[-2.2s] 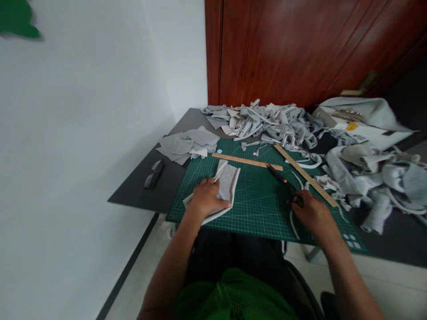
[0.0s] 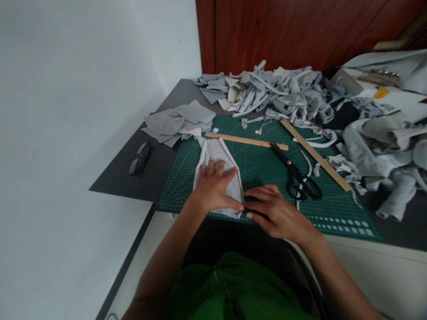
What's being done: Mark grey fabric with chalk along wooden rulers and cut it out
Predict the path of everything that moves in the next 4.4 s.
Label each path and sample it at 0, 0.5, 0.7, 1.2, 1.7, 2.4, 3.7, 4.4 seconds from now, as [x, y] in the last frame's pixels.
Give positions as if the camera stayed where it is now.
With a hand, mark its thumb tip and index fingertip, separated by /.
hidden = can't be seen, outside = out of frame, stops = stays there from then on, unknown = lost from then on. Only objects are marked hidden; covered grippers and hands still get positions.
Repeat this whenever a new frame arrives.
grey fabric piece with curled edges: [219, 176] [224, 173] [226, 172] [229, 178] [228, 188] [230, 189] stops
left hand: [241, 209]/[236, 170] [253, 214]/[245, 174] [255, 202]/[246, 175] [251, 196]/[255, 177] [254, 200]/[253, 191] [253, 200]/[256, 178] [259, 209]/[259, 192] [253, 203]/[261, 192]
right hand: [249, 215]/[242, 210] [252, 204]/[242, 192] [255, 200]/[247, 191] [258, 200]/[251, 198] [258, 199]/[250, 196] [259, 194]/[252, 184] [258, 187]/[258, 183] [260, 189]/[258, 183]

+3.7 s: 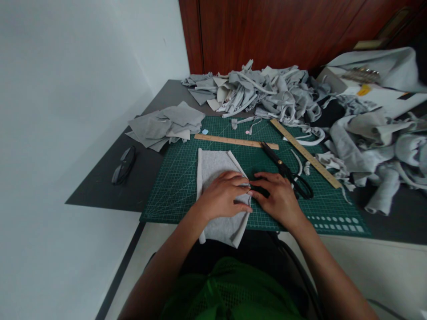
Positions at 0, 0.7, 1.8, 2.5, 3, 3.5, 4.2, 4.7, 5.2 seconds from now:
grey fabric piece with curled edges: [223, 196] [222, 195] [222, 195] [227, 205] [227, 206] [227, 206] [228, 207] [227, 206] [235, 205]
left hand: [251, 213]/[251, 195] [245, 207]/[253, 195] [247, 210]/[253, 197] [242, 192]/[244, 191] [240, 188]/[246, 177] [244, 189]/[246, 177] [244, 192]/[248, 186] [247, 212]/[247, 185] [241, 190]/[241, 175]
right hand: [250, 190]/[249, 185] [252, 192]/[249, 185] [258, 191]/[248, 183] [250, 192]/[246, 190] [252, 191]/[247, 184] [252, 192]/[245, 181] [253, 191]/[247, 183] [249, 197]/[242, 191] [244, 178]/[240, 181]

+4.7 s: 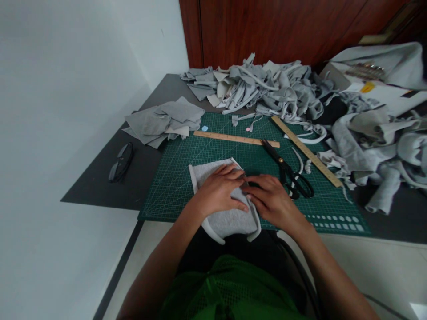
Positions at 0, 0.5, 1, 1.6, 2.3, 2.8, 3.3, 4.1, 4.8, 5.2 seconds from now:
grey fabric piece with curled edges: [227, 204] [235, 203] [235, 177] [238, 160] [237, 159] [236, 154] [241, 141] [237, 154] [244, 140] [242, 143]
left hand: [247, 210]/[247, 183] [242, 188]/[241, 173] [242, 162]/[244, 145] [222, 157]/[219, 157] [211, 164]/[214, 152] [213, 147]/[211, 146] [212, 116]/[206, 110] [212, 153]/[220, 151] [240, 140]/[240, 137] [241, 131]/[236, 130]
right hand: [250, 195]/[242, 189] [245, 176]/[241, 179] [247, 153]/[244, 154] [255, 146]/[248, 145] [258, 152]/[252, 145] [259, 142]/[260, 144] [279, 118]/[277, 117] [258, 153]/[248, 150] [261, 129]/[259, 133] [257, 130]/[262, 132]

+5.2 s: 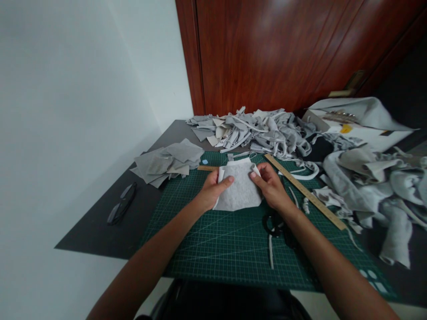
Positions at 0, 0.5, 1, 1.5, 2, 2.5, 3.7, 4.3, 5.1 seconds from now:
grey fabric piece with curled edges: [238, 186] [241, 190] [240, 190] [238, 187] [241, 191] [239, 188] [250, 192] [239, 185] [242, 179]
left hand: [235, 177]/[232, 172] [232, 174]/[239, 172] [227, 170]/[231, 169] [215, 164]/[231, 167] [238, 179]/[230, 179] [234, 176]/[225, 173] unknown
right hand: [251, 174]/[256, 174] [258, 175]/[259, 176] [258, 170]/[258, 174] [260, 169]/[259, 176] [254, 171]/[262, 177] [248, 173]/[254, 173] [269, 168]/[268, 169] [260, 170]/[268, 170] [272, 161]/[274, 155]

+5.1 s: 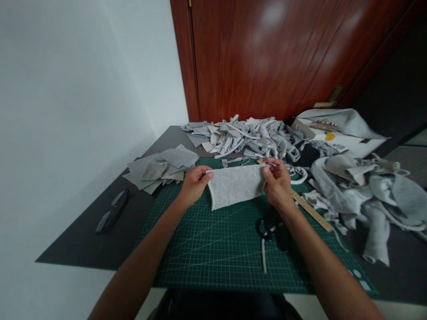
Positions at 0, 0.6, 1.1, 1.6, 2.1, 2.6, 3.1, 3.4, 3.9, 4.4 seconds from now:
grey fabric piece with curled edges: [236, 185] [227, 182] [233, 186] [229, 208] [228, 205] [228, 208] [227, 207] [226, 183] [224, 179] [230, 189]
left hand: [214, 175]/[212, 173] [203, 169]/[201, 167] [216, 175]/[208, 176] [232, 187]/[229, 175] [237, 195]/[230, 191] [235, 192]/[232, 190] [231, 189]/[223, 188] [207, 167]/[201, 168] [200, 164]/[194, 164] [207, 170]/[200, 173]
right hand: [263, 167]/[265, 162] [256, 170]/[260, 170] [258, 171]/[254, 172] [230, 194]/[232, 189] [234, 189]/[236, 194] [233, 195]/[229, 197] [234, 192]/[229, 193] [250, 175]/[251, 166] [255, 170]/[256, 171] [257, 170]/[259, 173]

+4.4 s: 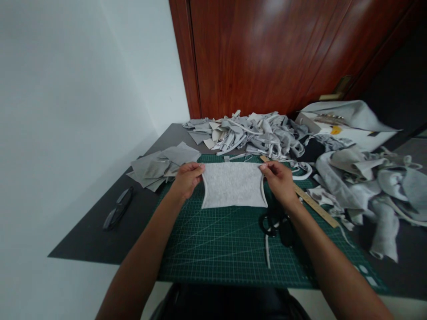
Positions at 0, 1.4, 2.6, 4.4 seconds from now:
grey fabric piece with curled edges: [233, 185] [238, 196] [230, 191] [216, 185]
left hand: [209, 167]/[203, 169] [234, 183]/[235, 183] [224, 177]/[228, 177] [209, 171]/[208, 172]
right hand: [261, 165]/[262, 169] [235, 184]/[235, 187] [234, 201]/[225, 183] [232, 199]/[225, 188]

